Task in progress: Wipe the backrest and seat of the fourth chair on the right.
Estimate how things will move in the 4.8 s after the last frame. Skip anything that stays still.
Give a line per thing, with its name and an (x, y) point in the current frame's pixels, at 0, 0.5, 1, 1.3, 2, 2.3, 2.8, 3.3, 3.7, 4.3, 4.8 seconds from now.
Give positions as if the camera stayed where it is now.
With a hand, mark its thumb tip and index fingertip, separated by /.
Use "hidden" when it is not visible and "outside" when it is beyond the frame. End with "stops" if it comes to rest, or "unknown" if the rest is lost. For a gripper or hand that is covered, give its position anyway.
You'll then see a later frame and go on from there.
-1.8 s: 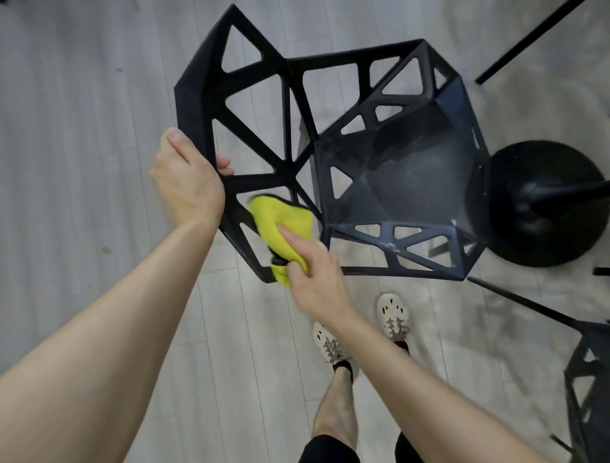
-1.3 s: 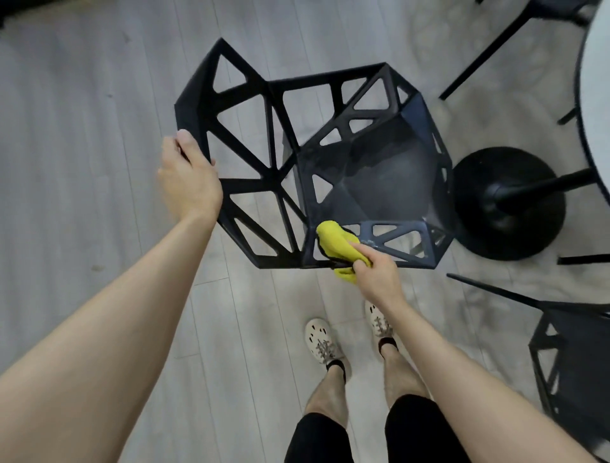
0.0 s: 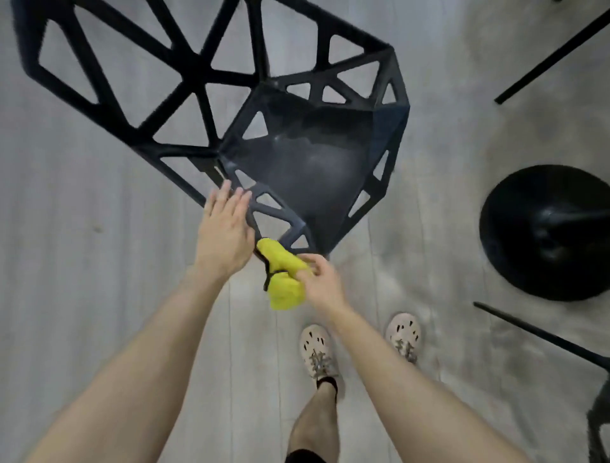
yellow cleaning cloth: (282, 273) (311, 228) (339, 152) (343, 149) (304, 172) (303, 171) (296, 160) (247, 109) (276, 142) (243, 145) (237, 147)
black geometric lattice chair: (272, 138) (240, 139) (240, 139) (240, 139) (240, 139) (240, 139) (240, 139) (240, 139) (240, 139) (240, 139) (234, 132)
left hand: (244, 225)/(245, 199) (293, 218)/(290, 221) (313, 156)/(305, 135) (322, 209)/(307, 189) (250, 207)/(229, 193) (236, 204)/(222, 193) (233, 204)/(224, 196) (229, 204)/(221, 195) (227, 204)/(217, 196) (215, 215)/(204, 204) (158, 238)/(170, 240)
right hand: (296, 274)/(294, 261) (328, 238)/(319, 226) (358, 164)/(354, 133) (337, 171)/(327, 150) (283, 190)/(276, 165) (276, 184)/(270, 161) (279, 174)/(268, 145) (235, 126)/(230, 98) (264, 166)/(247, 137) (234, 158)/(214, 141) (230, 165)/(215, 148)

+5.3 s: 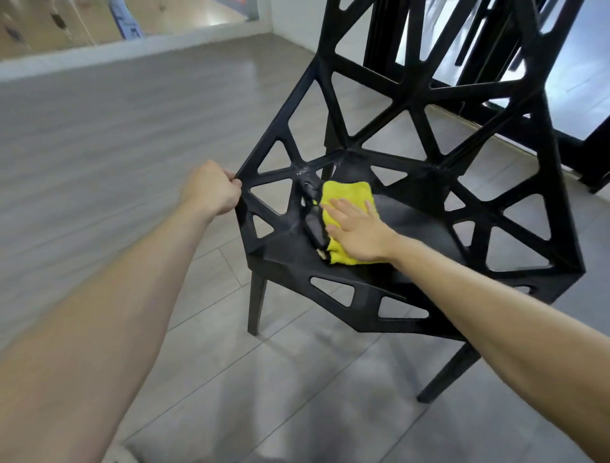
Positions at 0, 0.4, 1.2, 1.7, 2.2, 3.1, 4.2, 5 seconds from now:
yellow cleaning cloth: (343, 221) (385, 231) (304, 228) (363, 252) (292, 249) (374, 285) (440, 307) (462, 299)
left hand: (231, 183)/(234, 197) (233, 183)/(237, 196) (234, 181)/(236, 189) (233, 182)/(238, 188) (237, 187)/(244, 195) (232, 235)/(260, 252) (245, 238)/(253, 254) (244, 233)/(244, 250)
right hand: (329, 222)/(327, 201) (368, 232)/(371, 213) (275, 232)/(302, 203) (331, 250)/(358, 226) (256, 255)/(294, 221) (344, 309)/(375, 261) (408, 330)/(430, 281) (423, 309)/(440, 274)

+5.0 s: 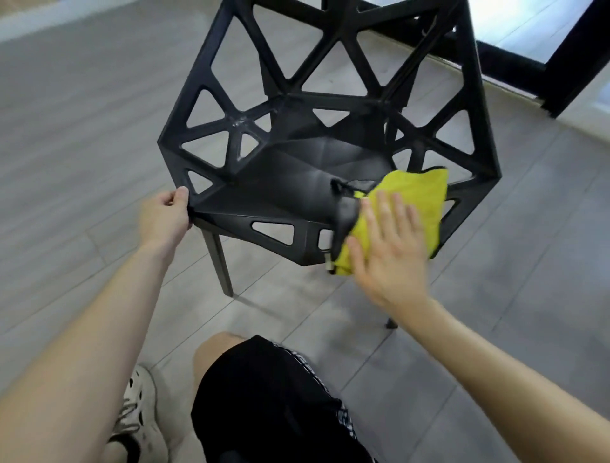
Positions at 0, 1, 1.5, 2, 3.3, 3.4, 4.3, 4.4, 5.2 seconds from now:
yellow cleaning cloth: (388, 220) (275, 195) (372, 184) (363, 140) (394, 146) (404, 154) (326, 116) (327, 116) (352, 155)
black geometric lattice chair: (330, 136) (331, 137) (326, 120) stops
left hand: (183, 187)/(190, 206) (182, 190)/(190, 210) (279, 161)/(285, 161) (293, 153)/(300, 143) (299, 132)/(291, 148) (298, 136)/(293, 149) (297, 138)/(301, 134) (293, 137)/(300, 136) (301, 168)/(288, 153)
right hand: (353, 234)/(369, 200) (243, 197)/(262, 171) (338, 178)/(359, 156) (338, 139)/(362, 117) (379, 145)/(393, 138) (393, 158)/(405, 154) (312, 121)/(321, 119) (315, 119)/(322, 107) (344, 166)/(345, 144)

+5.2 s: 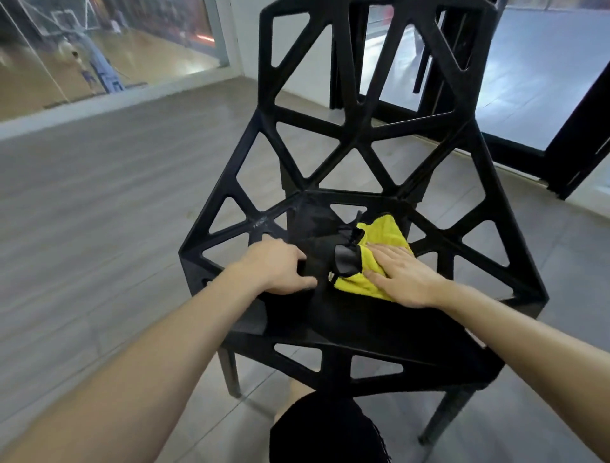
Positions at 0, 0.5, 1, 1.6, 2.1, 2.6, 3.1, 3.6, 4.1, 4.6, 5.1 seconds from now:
yellow cleaning cloth: (374, 258) (317, 213) (309, 206) (301, 193) (319, 190) (326, 200) (336, 239) (337, 238) (320, 202) (299, 240) (298, 208)
left hand: (322, 277)/(307, 254) (316, 280)/(306, 248) (315, 281)/(302, 251) (315, 278)/(305, 246) (315, 278)/(306, 245) (315, 278)/(307, 247) (292, 256)/(283, 250) (317, 255)/(322, 218) (291, 141)/(300, 147) (280, 158)/(289, 168) (256, 158)/(260, 171)
right hand: (366, 271)/(366, 244) (316, 227)/(319, 210) (300, 206)/(307, 193) (313, 190)/(308, 182) (321, 202)/(309, 196) (327, 204)/(333, 207) (336, 208)/(355, 204) (346, 223)/(349, 229) (343, 198)/(344, 183) (300, 190)/(305, 199) (333, 169)/(327, 175)

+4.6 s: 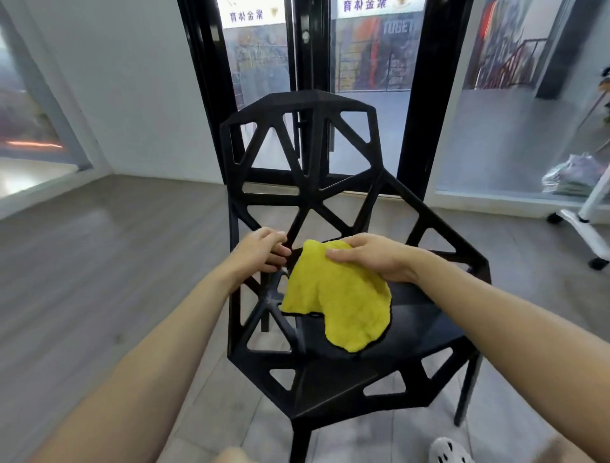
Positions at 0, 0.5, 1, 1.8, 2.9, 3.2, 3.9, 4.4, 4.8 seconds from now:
yellow cleaning cloth: (338, 292) (323, 267) (303, 281) (237, 178) (267, 246) (279, 257) (276, 301) (273, 310) (301, 327)
left hand: (285, 233)/(289, 239) (270, 240)/(278, 249) (286, 263)/(276, 236) (224, 245)/(234, 260) (217, 267)/(241, 298) (222, 281)/(240, 299) (223, 275)/(234, 293) stops
right hand: (327, 251)/(324, 258) (342, 227)/(333, 234) (320, 285)/(326, 271) (259, 209)/(246, 192) (278, 262)/(265, 244) (278, 272)/(281, 264) (299, 313)/(272, 303) (300, 326)/(265, 315) (335, 330)/(293, 326)

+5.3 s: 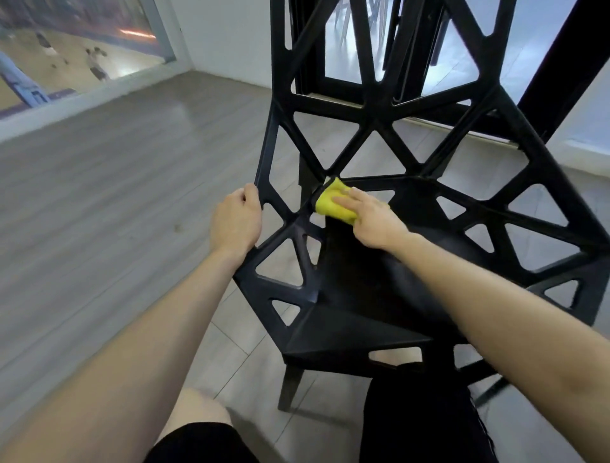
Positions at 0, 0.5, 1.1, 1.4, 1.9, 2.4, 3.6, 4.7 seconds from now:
yellow cleaning cloth: (336, 200) (314, 217) (270, 199) (257, 103) (300, 221) (305, 197) (263, 227) (269, 272)
black geometric lattice chair: (383, 210) (382, 216) (383, 213) (386, 210) (386, 217) (391, 223) (384, 224) (379, 229)
left hand: (249, 187)/(260, 214) (244, 188)/(246, 210) (241, 218)/(237, 256) (234, 221)/(238, 259) (221, 221)/(228, 262) (227, 272)/(253, 291) (245, 300)/(261, 299) (178, 231)/(207, 230)
right hand: (363, 226)/(335, 201) (331, 243)/(309, 218) (289, 237)/(260, 193) (275, 139)/(257, 97) (322, 242)/(282, 213) (320, 188)/(301, 169) (279, 243)/(257, 230) (295, 289)/(247, 282)

